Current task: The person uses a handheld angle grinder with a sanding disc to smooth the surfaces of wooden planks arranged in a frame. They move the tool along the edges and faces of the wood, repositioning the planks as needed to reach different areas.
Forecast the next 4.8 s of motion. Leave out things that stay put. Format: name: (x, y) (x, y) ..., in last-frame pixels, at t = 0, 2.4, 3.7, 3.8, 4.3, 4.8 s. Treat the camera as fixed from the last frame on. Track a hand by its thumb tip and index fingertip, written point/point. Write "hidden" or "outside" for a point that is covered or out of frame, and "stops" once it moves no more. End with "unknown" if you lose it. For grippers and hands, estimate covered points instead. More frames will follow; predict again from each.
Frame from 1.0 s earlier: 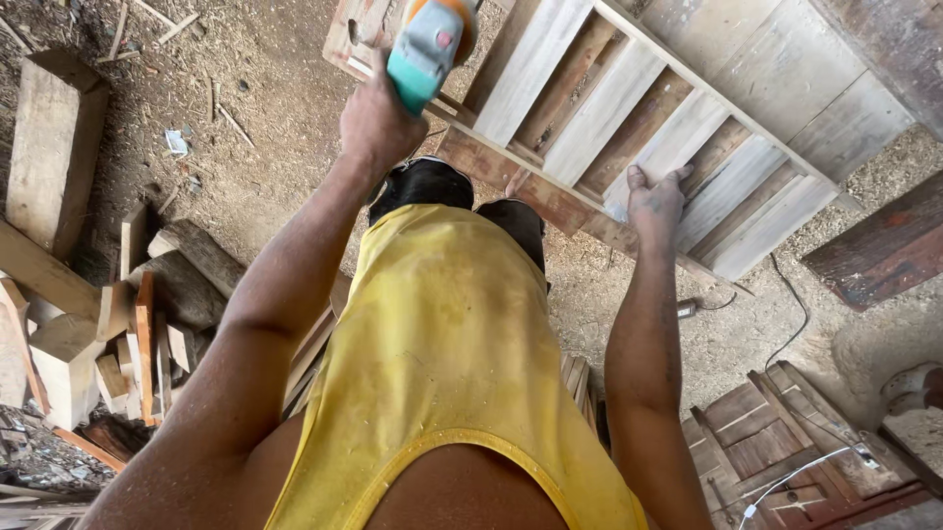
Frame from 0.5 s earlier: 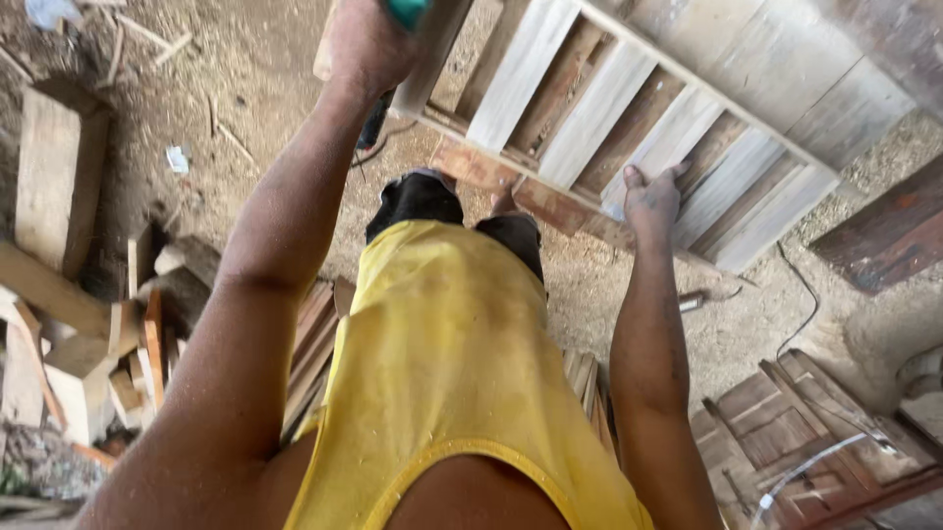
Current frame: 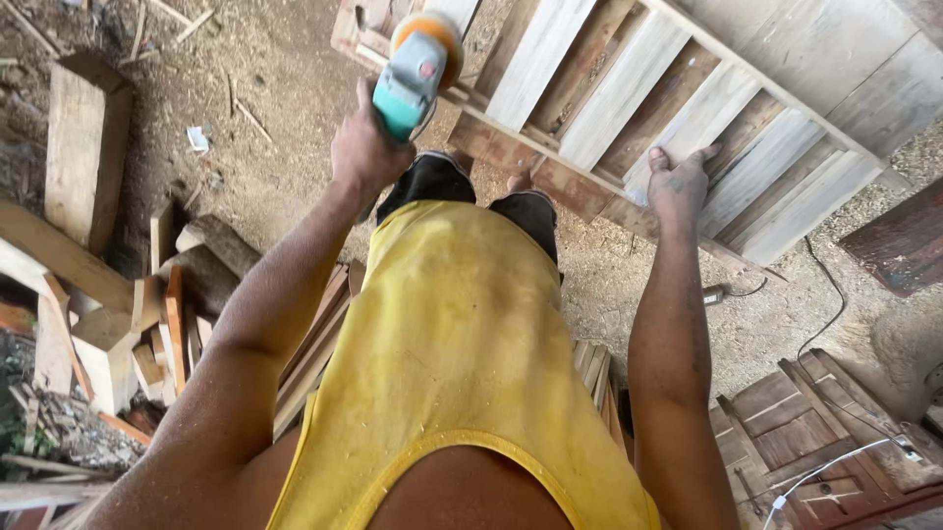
teal angle grinder with orange sanding disc: (408, 88) (535, 65) (417, 116) (441, 142) (486, 173) (484, 159)
pale slatted wooden frame: (625, 88) (629, 115) (634, 106) (615, 109) (546, 83) (542, 86)
left hand: (399, 141)/(369, 84) (512, 70)/(513, 66) (400, 166)/(379, 113) (433, 188)/(413, 137) (462, 214)/(455, 161) (453, 198)/(445, 151)
right hand: (655, 154)/(720, 152) (675, 157)/(744, 153) (674, 154)/(734, 152) (659, 144)/(721, 139) (653, 169)/(722, 153) (639, 185)/(667, 182)

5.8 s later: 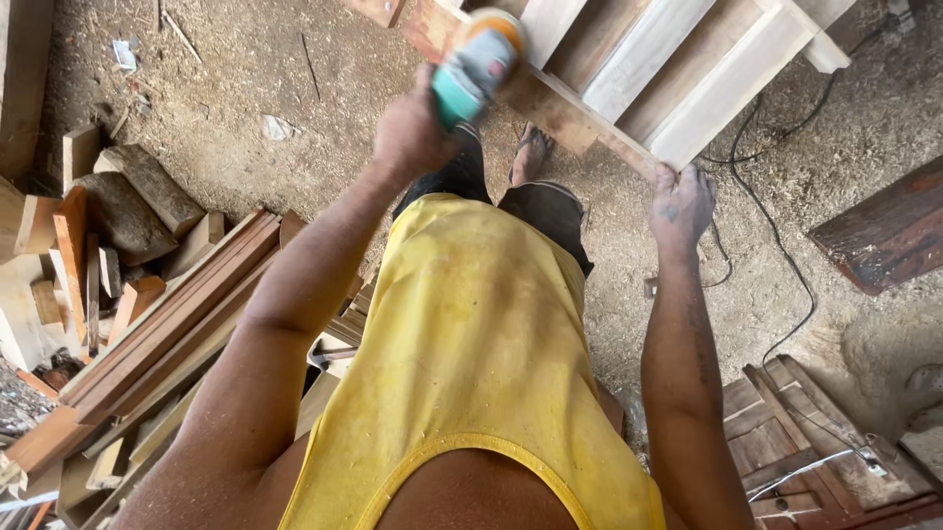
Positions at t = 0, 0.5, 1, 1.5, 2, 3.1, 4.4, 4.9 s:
teal angle grinder with orange sanding disc: (467, 81) (366, 19) (596, 132) (676, 153) (532, 78) (514, 63) (772, 29) outside
pale slatted wooden frame: (582, 29) (590, 52) (668, 83) (638, 67) (643, 73) (625, 61) outside outside
left hand: (453, 131)/(426, 68) (371, 72)/outside (552, 175)/(562, 122) (640, 185)/(653, 118) (508, 123)/(501, 63) (501, 105)/(490, 38) (752, 50)/(758, 10) (711, 30)/outside
right hand: (663, 161)/(671, 174) (675, 176)/(683, 188) (708, 173)/(715, 162) (700, 149)/(708, 135) (700, 146)/(705, 137) (709, 147)/(714, 138) (723, 148)/(728, 140) (718, 143)/(724, 133)

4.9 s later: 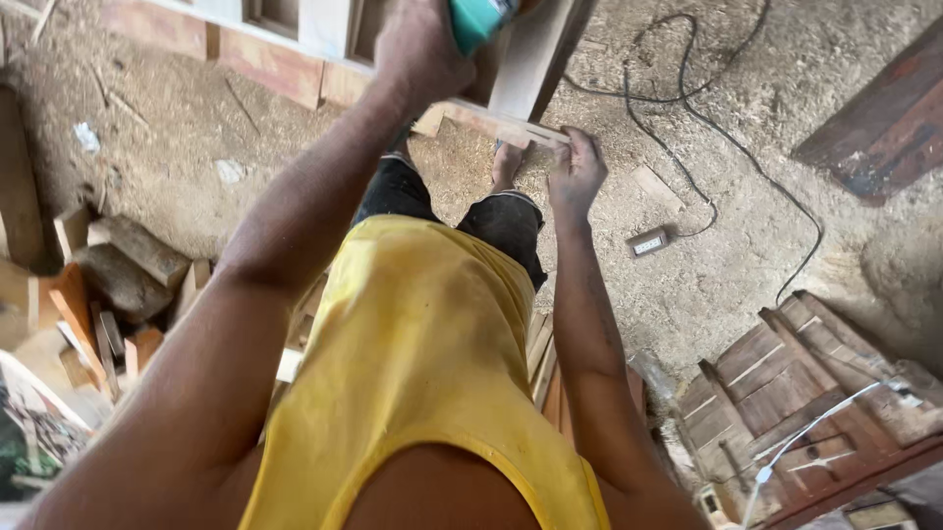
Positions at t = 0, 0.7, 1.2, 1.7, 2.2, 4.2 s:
teal angle grinder with orange sanding disc: (479, 18) (451, 5) (559, 13) outside (457, 28) outside
pale slatted wooden frame: (324, 22) (311, 18) (323, 35) (257, 11) (338, 28) (364, 1)
left hand: (482, 54)/outside (459, 9)/outside (534, 58)/(506, 2) (408, 28)/outside (444, 67)/(427, 7) outside
right hand: (556, 145)/(559, 133) (545, 147)/(550, 136) (533, 151)/(537, 139) (516, 122)/(580, 78) (502, 164)/(583, 101) (523, 162)/(599, 135)

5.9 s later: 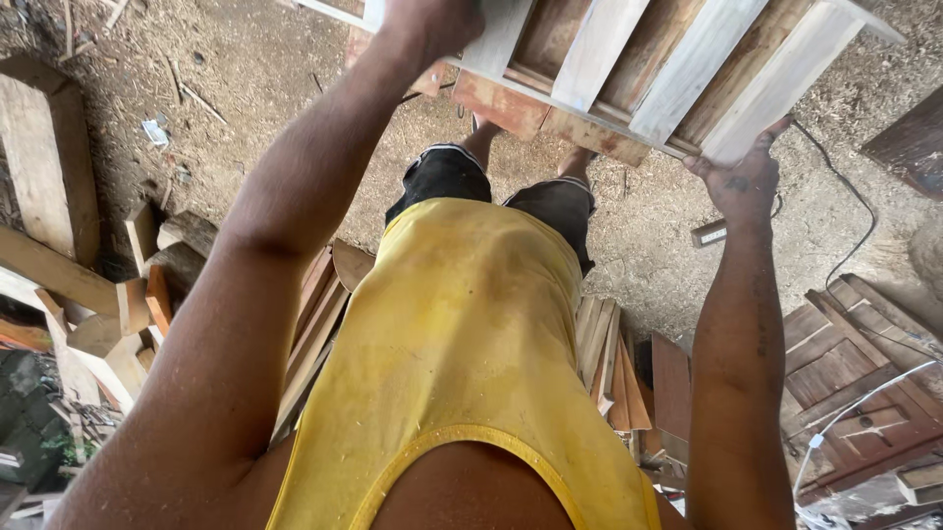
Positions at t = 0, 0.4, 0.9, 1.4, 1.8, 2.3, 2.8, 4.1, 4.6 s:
teal angle grinder with orange sanding disc: hidden (495, 125) (589, 21) (547, 88) (514, 140) (541, 44) (566, 7) (589, 121) (621, 127)
pale slatted wooden frame: (508, 26) (492, 23) (460, 28) (446, 28) (453, 44) (422, 21) (455, 4) outside outside
left hand: (453, 18)/(451, 5) (457, 162)/(460, 111) (536, 44)/(549, 16) (537, 56)/(553, 30) (484, 164)/(480, 118) (522, 79)/(515, 47) (546, 36)/outside (559, 157)/(558, 103) unknown
right hand: (690, 159)/(792, 119) (694, 153)/(793, 116) (696, 153)/(804, 117) (690, 154)/(794, 117) (683, 157)/(786, 119) (683, 150)/(790, 109) (691, 148)/(805, 109) (678, 146)/(770, 94) (742, 165)/(762, 152)

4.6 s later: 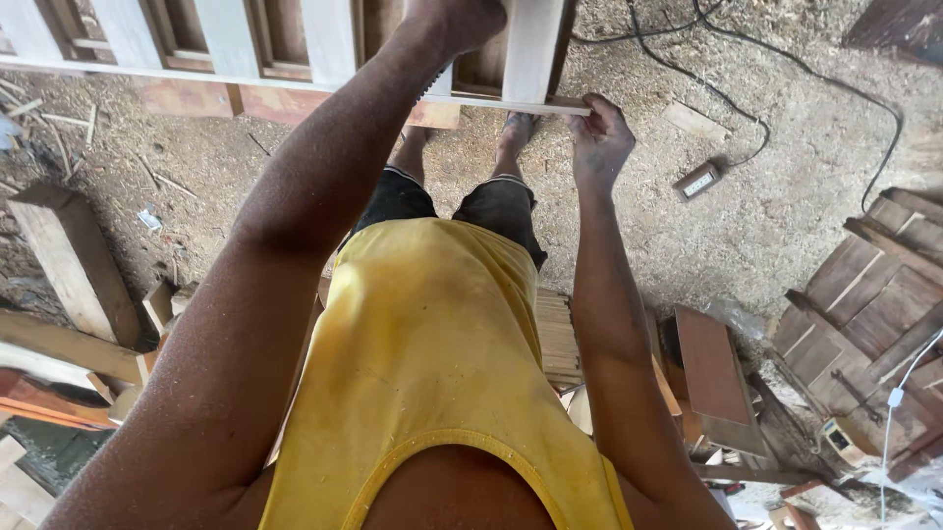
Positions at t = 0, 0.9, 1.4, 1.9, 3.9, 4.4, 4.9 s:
teal angle grinder with orange sanding disc: (428, 111) (482, 107) (333, 150) (194, 147) (189, 211) (177, 203) (182, 131)
pale slatted wooden frame: (236, 37) (214, 41) (202, 88) (218, 56) stops
right hand: (568, 113)/(584, 96) (562, 97)/(570, 84) (503, 105)/(496, 70) (341, 146)/(319, 90) unknown

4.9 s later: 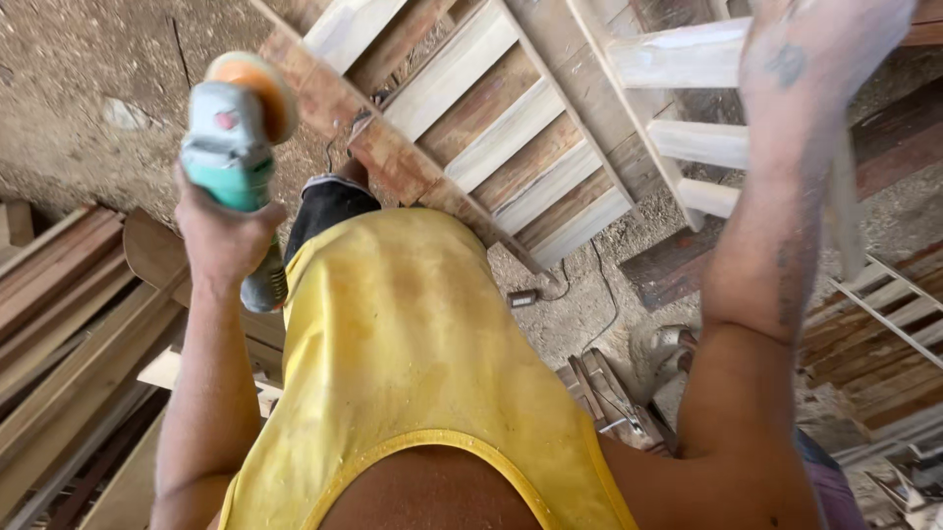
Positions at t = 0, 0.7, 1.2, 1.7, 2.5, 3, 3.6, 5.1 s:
teal angle grinder with orange sanding disc: (228, 155) (386, 197) (400, 175) (424, 192) (431, 193) (402, 174) (429, 197) (190, 199)
pale slatted wooden frame: (693, 59) (456, 116) (455, 114) (467, 122) (477, 123) (484, 124) (477, 128) (712, 154)
left hand: (274, 211)/(214, 160) (376, 251)/(371, 193) (396, 229)/(395, 186) (406, 252)/(418, 192) (410, 251)/(425, 191) (393, 230)/(398, 188) (406, 257)/(421, 196) (213, 212)/(198, 166)
right hand: outside/(772, 7) (544, 196)/(554, 164) (546, 211)/(545, 219) (552, 213)/(550, 220) (558, 217)/(557, 223) (563, 216)/(556, 223) (558, 215)/(556, 220) (770, 179)/(762, 185)

